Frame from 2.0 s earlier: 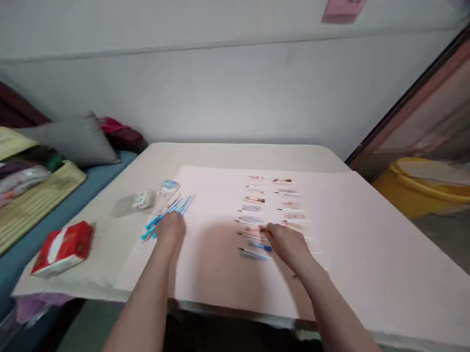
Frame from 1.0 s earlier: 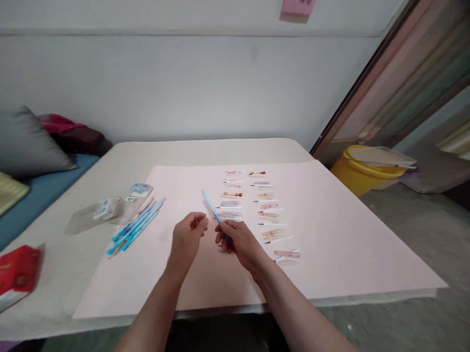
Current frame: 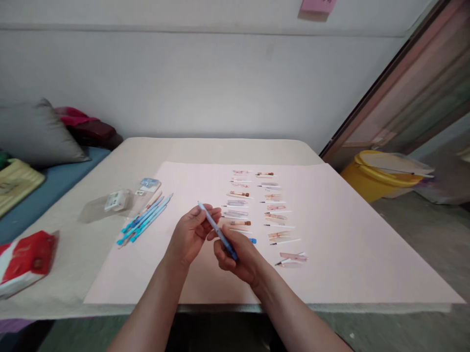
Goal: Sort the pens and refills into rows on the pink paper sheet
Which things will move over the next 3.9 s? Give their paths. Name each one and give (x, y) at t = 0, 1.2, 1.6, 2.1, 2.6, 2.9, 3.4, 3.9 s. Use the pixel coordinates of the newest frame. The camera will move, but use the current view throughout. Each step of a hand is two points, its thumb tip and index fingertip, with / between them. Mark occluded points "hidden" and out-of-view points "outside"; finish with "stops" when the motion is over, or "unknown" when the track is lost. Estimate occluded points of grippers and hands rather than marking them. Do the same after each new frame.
pale blue pen front section: (207, 214) (205, 214) (202, 211) (194, 210) stops
blue pen rear barrel: (228, 245) (217, 228) (218, 230) (220, 231) (215, 240) (213, 256) (229, 232) (238, 256)
white pen refill with dark tip: hidden hidden (215, 224) (205, 222) stops
left hand: (206, 210)/(209, 207) (208, 213)/(206, 211) (201, 209)/(199, 206) (194, 208)/(189, 202) stops
right hand: (225, 224)/(216, 239) (221, 231)/(221, 242) (222, 231)/(223, 242) (221, 233)/(219, 240) (218, 244)/(212, 242) (218, 259)/(209, 259) (231, 237)/(225, 235) (244, 260)/(244, 265)

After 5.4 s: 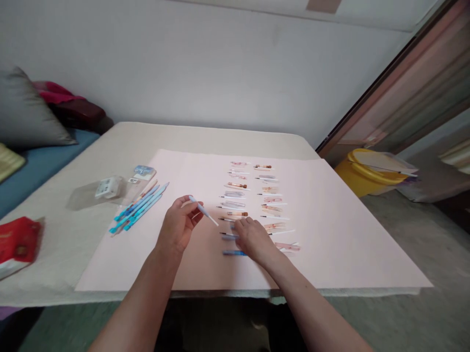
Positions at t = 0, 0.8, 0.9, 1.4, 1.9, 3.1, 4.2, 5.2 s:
pale blue pen front section: (198, 205) (202, 206) (206, 207) (212, 204) (197, 199) (196, 202) (206, 203) (217, 213)
white pen refill with dark tip: (211, 218) (215, 220) (219, 222) (222, 219) (218, 219) (226, 219) stops
left hand: (198, 203)/(192, 198) (202, 204)/(198, 197) (206, 204)/(203, 196) (214, 204)/(216, 203) (198, 199)/(199, 196) (196, 202)/(194, 201) (206, 202)/(205, 203) (220, 213)/(214, 207)
right hand: (241, 235)/(237, 231) (230, 223)/(227, 227) (233, 214)/(222, 225) (224, 223)/(221, 231) (224, 229)/(223, 237) (234, 228)/(238, 240) (233, 229)/(236, 242) (230, 226)/(226, 224)

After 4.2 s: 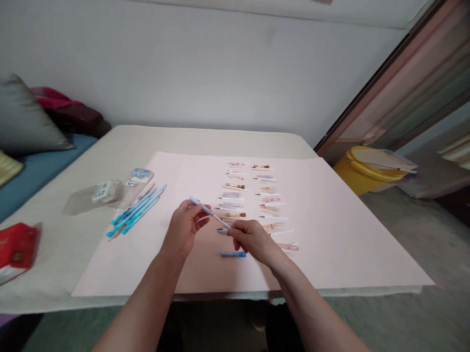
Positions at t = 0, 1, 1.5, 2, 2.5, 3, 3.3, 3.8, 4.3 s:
pale blue pen front section: (201, 205) (213, 215) (204, 214) (203, 214) (203, 212) (205, 211) (206, 212) (215, 217) (211, 216)
white pen refill with dark tip: (222, 222) (220, 223) (218, 223) (224, 221) (228, 218) (232, 213) (232, 214) (235, 211) (236, 222)
left hand: (202, 204)/(200, 205) (216, 215)/(210, 208) (211, 214)/(203, 213) (207, 213)/(201, 212) (206, 210)/(201, 209) (204, 210)/(204, 208) (207, 210)/(211, 207) (209, 215)/(208, 214) (204, 216)/(202, 212)
right hand: (230, 230)/(232, 243) (227, 227)/(223, 226) (233, 227)/(230, 229) (243, 225)/(238, 226) (245, 216)/(244, 219) (252, 212)/(250, 213) (252, 213)/(249, 214) (255, 212)/(252, 213) (252, 226)/(245, 224)

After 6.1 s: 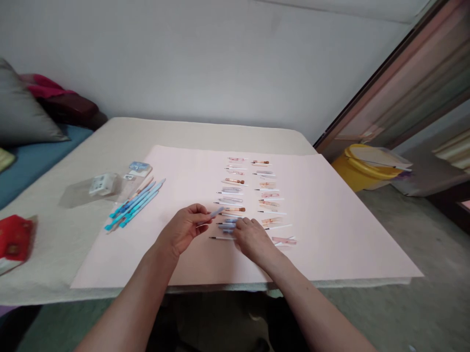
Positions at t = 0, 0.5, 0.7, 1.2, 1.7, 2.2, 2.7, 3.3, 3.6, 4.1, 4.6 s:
pale blue pen front section: (214, 214) (228, 227) (230, 232) (227, 244) (231, 243) (231, 243) (231, 243) (231, 243) (231, 243) (231, 243) hidden
left hand: (212, 217)/(206, 213) (223, 229)/(220, 226) (227, 233)/(223, 230) (209, 218)/(206, 215) (214, 244)/(216, 238) (221, 241)/(223, 236) (224, 237)/(227, 233) (212, 223)/(208, 220) (155, 200)/(152, 199) (149, 197)/(149, 198) (217, 205)/(216, 202)
right hand: (238, 236)/(237, 239) (237, 230)/(232, 221) (237, 235)/(234, 233) (237, 247)/(240, 246) (256, 232)/(256, 233) (248, 233)/(245, 233) (249, 235)/(240, 235) (246, 228)/(243, 231) (242, 226)/(243, 231) (239, 227)/(240, 233) (230, 207)/(216, 219)

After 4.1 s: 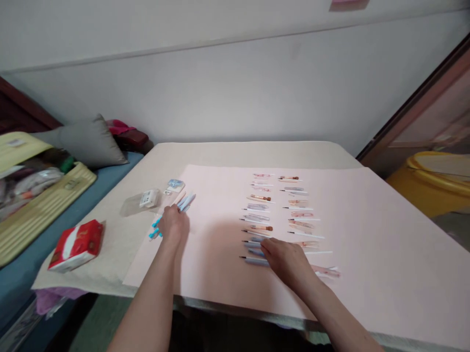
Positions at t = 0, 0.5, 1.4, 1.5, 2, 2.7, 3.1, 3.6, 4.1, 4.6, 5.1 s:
pale turquoise pen front section: hidden (230, 206) (235, 216) (235, 215) (235, 216) (238, 216) (237, 215) (233, 216) (219, 212) (229, 216) (227, 219)
turquoise pen rear barrel: hidden (248, 232) (253, 246) (249, 239) (245, 235) (248, 235) (247, 234) (246, 235) (243, 238) (260, 234) (271, 234)
white pen refill with dark tip: hidden hidden hidden hidden hidden hidden hidden hidden (232, 225) (242, 230) (247, 229)
left hand: (183, 210)/(183, 211) (243, 222)/(242, 219) (238, 217)/(240, 219) (239, 217)/(236, 223) (240, 218)/(238, 221) (241, 218)/(243, 214) (240, 218)/(242, 214) (237, 216)/(235, 219) (220, 209)/(220, 210) (230, 213)/(230, 216) (228, 215)/(228, 218)
right hand: (266, 247)/(268, 253) (255, 225)/(242, 237) (249, 235)/(246, 246) (247, 236)/(245, 247) (246, 238)/(244, 249) (249, 236)/(248, 246) (248, 236)/(246, 247) (247, 237)/(245, 248) (242, 243)/(240, 252) (251, 230)/(254, 242) (262, 235)/(261, 238)

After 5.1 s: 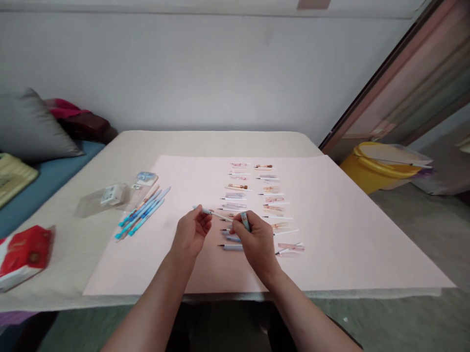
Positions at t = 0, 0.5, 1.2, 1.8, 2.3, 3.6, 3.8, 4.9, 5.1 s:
pale turquoise pen front section: (203, 210) (203, 209) (202, 208) (205, 207) (204, 207) (204, 207) (204, 207) (216, 218) (216, 218)
turquoise pen rear barrel: (245, 221) (250, 220) (257, 215) (258, 225) (257, 226) (258, 219) (256, 215) (248, 227) (247, 228)
white pen refill with dark tip: (222, 218) (226, 217) (228, 213) (231, 210) (231, 209) (230, 212) (229, 213) (227, 220) (227, 220)
left hand: (203, 206)/(204, 209) (201, 206)/(202, 207) (199, 205)/(200, 207) (204, 205)/(205, 206) (203, 205)/(204, 206) (203, 205)/(204, 204) (203, 205)/(204, 205) (226, 220)/(224, 218) (226, 220)/(225, 220)
right hand: (237, 222)/(236, 226) (242, 222)/(240, 227) (246, 220)/(246, 223) (248, 211)/(250, 217) (246, 212)/(249, 221) (247, 212)/(249, 218) (246, 214)/(247, 219) (243, 230)/(247, 237) (241, 227)/(249, 235)

